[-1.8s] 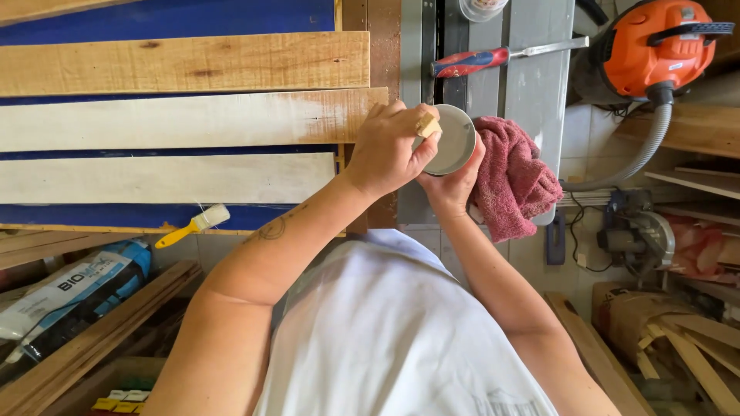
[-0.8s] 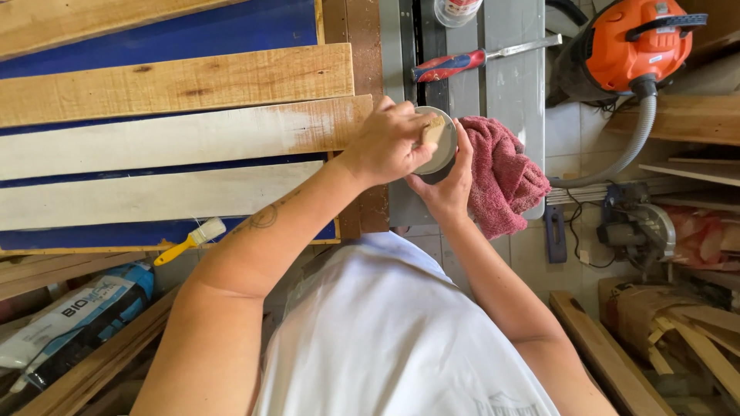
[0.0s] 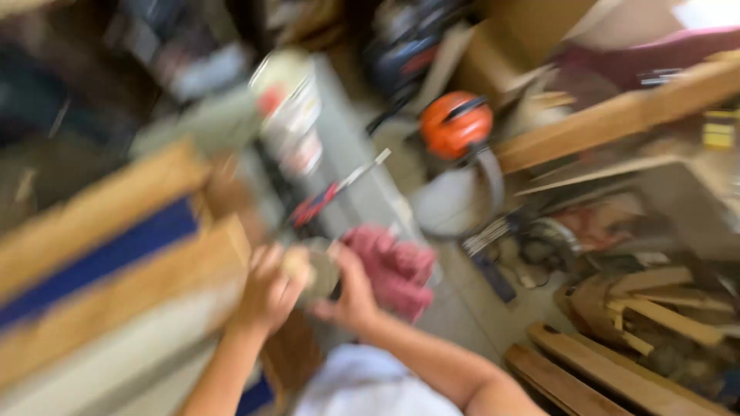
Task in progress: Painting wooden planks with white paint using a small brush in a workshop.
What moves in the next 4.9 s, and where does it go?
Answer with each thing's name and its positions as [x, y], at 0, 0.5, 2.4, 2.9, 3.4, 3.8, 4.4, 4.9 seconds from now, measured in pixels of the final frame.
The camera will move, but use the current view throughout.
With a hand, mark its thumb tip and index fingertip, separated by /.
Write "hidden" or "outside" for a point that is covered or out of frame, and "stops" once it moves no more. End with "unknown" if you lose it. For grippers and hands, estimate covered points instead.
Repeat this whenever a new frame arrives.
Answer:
wooden stir stick: [296, 269] [292, 257] hidden hidden [273, 261] [285, 239] [275, 257] [275, 257]
left hand: [304, 270]/[306, 257] [292, 258]/[292, 255] unknown
right hand: [309, 309]/[332, 253] [312, 314]/[335, 253] [438, 357]/[418, 330] [427, 336]/[420, 330] [429, 348]/[430, 337] [432, 347]/[428, 339] [337, 367]/[338, 357] outside/[273, 403]

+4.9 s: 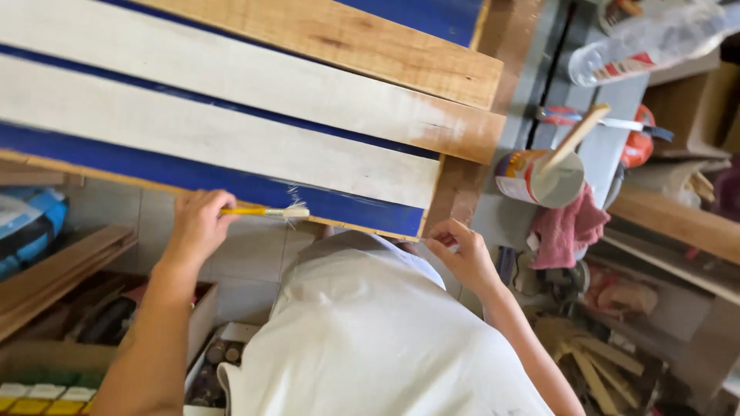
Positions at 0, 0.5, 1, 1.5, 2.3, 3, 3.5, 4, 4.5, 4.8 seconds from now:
yellow-handled paintbrush: [264, 211] [553, 203] [651, 204] [655, 198] [657, 190] [458, 144] [444, 143] [513, 139] [536, 117] [539, 104]
left hand: [237, 217]/[232, 208] [452, 195]/[457, 186] [549, 186]/[553, 177] [557, 174]/[557, 168] [539, 160]/[529, 155] [387, 130]/[386, 129] [376, 131]/[376, 130] [440, 127]/[443, 125] [465, 93]/[462, 98] [443, 78]/[445, 82]
right hand: [427, 244]/[433, 236] [505, 238]/[512, 233] [523, 231]/[544, 218] [521, 224]/[562, 208] [519, 202]/[581, 178] [525, 204]/[544, 203] [527, 204]/[544, 204] [528, 204]/[543, 204] [532, 203]/[542, 205] [474, 225]/[480, 225]

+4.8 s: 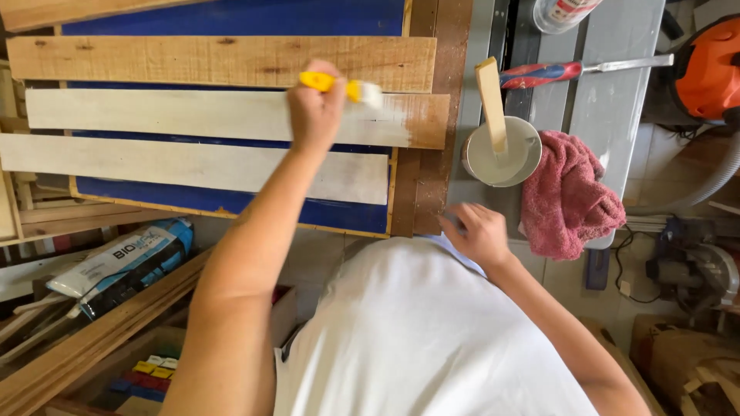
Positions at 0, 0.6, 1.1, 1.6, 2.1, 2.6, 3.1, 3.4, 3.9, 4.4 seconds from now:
yellow-handled paintbrush: [343, 88] [386, 97] [347, 81] [382, 103] [381, 116] [408, 133] [426, 140] [427, 134] [490, 171] [468, 141]
left hand: [338, 79]/[340, 82] [394, 90]/[390, 95] [356, 78]/[359, 80] [376, 88]/[378, 93] [380, 114]/[379, 111] [413, 153]/[411, 144] [430, 163]/[431, 160] [430, 153]/[433, 147] [501, 179]/[499, 170] [469, 129]/[465, 128]
right hand: [443, 216]/[451, 216] [423, 187]/[440, 149] [421, 187]/[441, 147] [422, 187]/[440, 147] [422, 190]/[439, 146] [423, 191]/[442, 146] [425, 191]/[444, 148] [421, 191]/[442, 148] [422, 190]/[442, 192] [421, 194]/[440, 154]

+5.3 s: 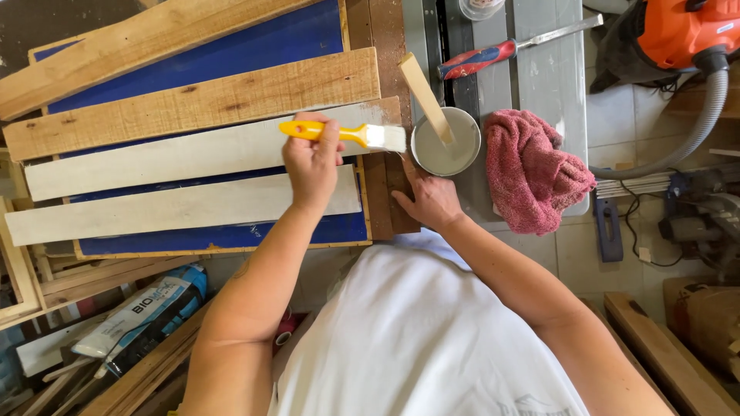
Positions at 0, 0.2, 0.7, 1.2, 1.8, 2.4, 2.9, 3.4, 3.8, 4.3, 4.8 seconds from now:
yellow-handled paintbrush: [346, 134] [335, 140] [362, 148] [325, 125] [343, 101] [383, 122] [381, 157] [332, 151] [367, 115] [301, 102] [322, 138]
left hand: [332, 123]/[332, 124] [323, 131]/[324, 134] [356, 141]/[354, 145] [317, 115]/[317, 120] [331, 89]/[331, 91] [392, 130]/[393, 128] [392, 163]/[389, 162] [325, 145]/[325, 150] [366, 107]/[364, 111] [296, 88]/[297, 106] [319, 132]/[315, 135]

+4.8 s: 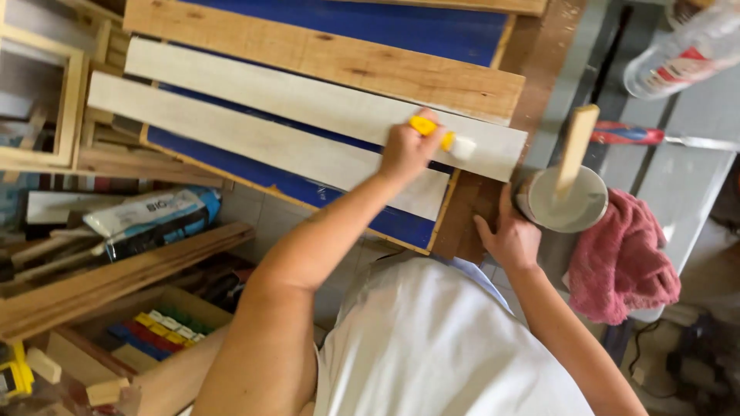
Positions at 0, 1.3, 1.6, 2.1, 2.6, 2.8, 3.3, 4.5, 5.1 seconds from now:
yellow-handled paintbrush: [442, 136] [401, 165] [269, 112] [394, 113] [480, 143] [407, 118] [333, 121] [289, 117] [513, 181]
left hand: [442, 129]/[437, 131] [410, 168]/[406, 167] [272, 109]/[268, 106] [393, 109]/[394, 106] [484, 134]/[477, 136] [408, 108]/[406, 112] [332, 115]/[328, 116] [297, 115]/[299, 118] [520, 180]/[511, 175]
right hand: [476, 222]/[506, 183] [484, 223]/[515, 185] [483, 225]/[514, 186] [480, 224]/[509, 187] [474, 223]/[504, 188] [475, 224]/[504, 188] [474, 223]/[504, 186] [493, 223]/[521, 194] [468, 217]/[493, 228]

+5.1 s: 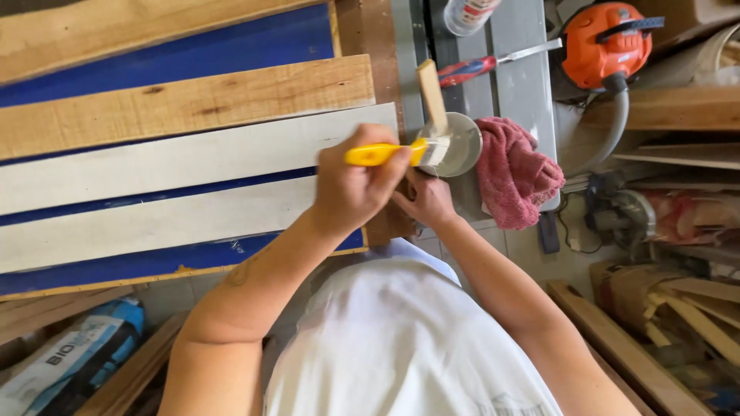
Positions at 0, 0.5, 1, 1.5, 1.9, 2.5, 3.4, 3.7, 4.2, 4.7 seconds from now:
yellow-handled paintbrush: [400, 154] [436, 149] [387, 145] [347, 152] [242, 105] [266, 107] [314, 95] [140, 90] [178, 92] [267, 65]
left hand: [405, 150]/[396, 149] [447, 148]/[439, 146] [375, 132]/[372, 138] [320, 143]/[317, 149] [222, 94]/[217, 101] [269, 103]/[266, 107] [314, 84]/[314, 89] [145, 84]/[139, 87] [171, 77]/[162, 79] [261, 49]/[256, 52]
right hand: [387, 198]/[412, 196] [382, 197]/[406, 198] [386, 198]/[395, 153] [389, 198]/[397, 153] [397, 197]/[406, 152] [406, 193]/[412, 155] stops

